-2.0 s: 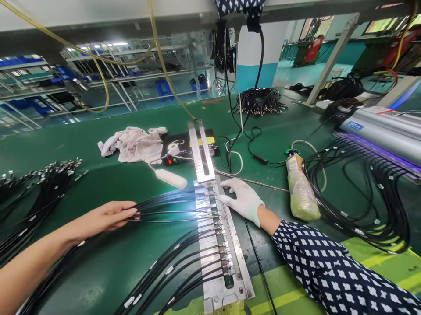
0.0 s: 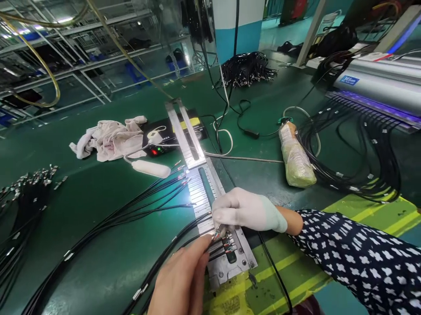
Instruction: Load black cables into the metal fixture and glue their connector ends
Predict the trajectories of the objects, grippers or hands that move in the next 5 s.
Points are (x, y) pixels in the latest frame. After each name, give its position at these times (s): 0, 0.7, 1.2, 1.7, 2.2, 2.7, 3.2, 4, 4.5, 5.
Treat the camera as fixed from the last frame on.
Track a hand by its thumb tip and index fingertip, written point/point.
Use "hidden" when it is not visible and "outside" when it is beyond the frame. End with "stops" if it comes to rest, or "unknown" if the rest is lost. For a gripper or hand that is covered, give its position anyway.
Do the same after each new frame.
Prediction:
bundle of black cables: (68, 256) (68, 256) (68, 256) (71, 255) (69, 256) (74, 254) (75, 254) (74, 253) (76, 252) (79, 250)
left hand: (204, 263)/(212, 238) (217, 268)/(221, 249) (216, 270)/(222, 250) (191, 223)/(191, 229) (188, 242)/(189, 246) (208, 268)/(217, 244) (214, 271)/(224, 245) (185, 241)/(186, 237) (203, 268)/(211, 243) (217, 272)/(224, 244)
right hand: (210, 219)/(222, 235) (207, 234)/(230, 241) (207, 231)/(228, 242) (216, 192)/(229, 203) (211, 203)/(224, 216) (209, 225)/(229, 233) (210, 231)/(227, 238) (213, 203)/(223, 211) (211, 220)/(232, 231) (212, 231)/(237, 237)

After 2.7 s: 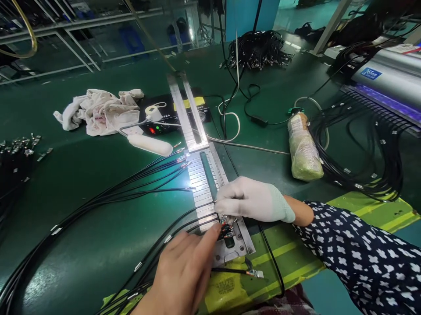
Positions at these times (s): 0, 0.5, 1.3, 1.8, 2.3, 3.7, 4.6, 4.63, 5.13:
bundle of black cables: (56, 231) (57, 231) (57, 230) (58, 229) (62, 227) (57, 231) (11, 281) (11, 283) outside
left hand: (207, 252)/(219, 229) (213, 254)/(226, 231) (183, 224)/(185, 221) (202, 252)/(213, 228) (216, 256)/(226, 230) (201, 248)/(218, 225) (184, 265)/(182, 235) (180, 269)/(179, 241) (169, 248)/(167, 254)
right hand: (212, 210)/(232, 219) (213, 216)/(229, 224) (217, 188)/(225, 197) (216, 205)/(236, 217) (215, 216)/(241, 223) (214, 212)/(236, 222) (219, 175)/(224, 184) (219, 177)/(223, 184) (218, 180)/(223, 186)

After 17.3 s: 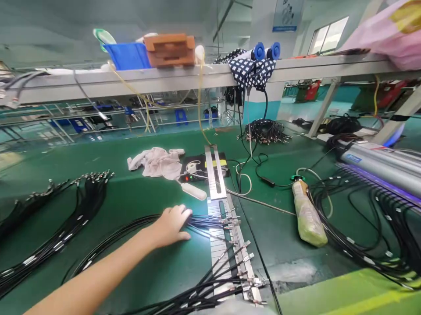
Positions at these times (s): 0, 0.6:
bundle of black cables: (109, 242) (121, 232)
left hand: (192, 235)/(193, 220) (192, 240)/(189, 241)
right hand: (203, 301)/(197, 288) (229, 201)/(223, 199)

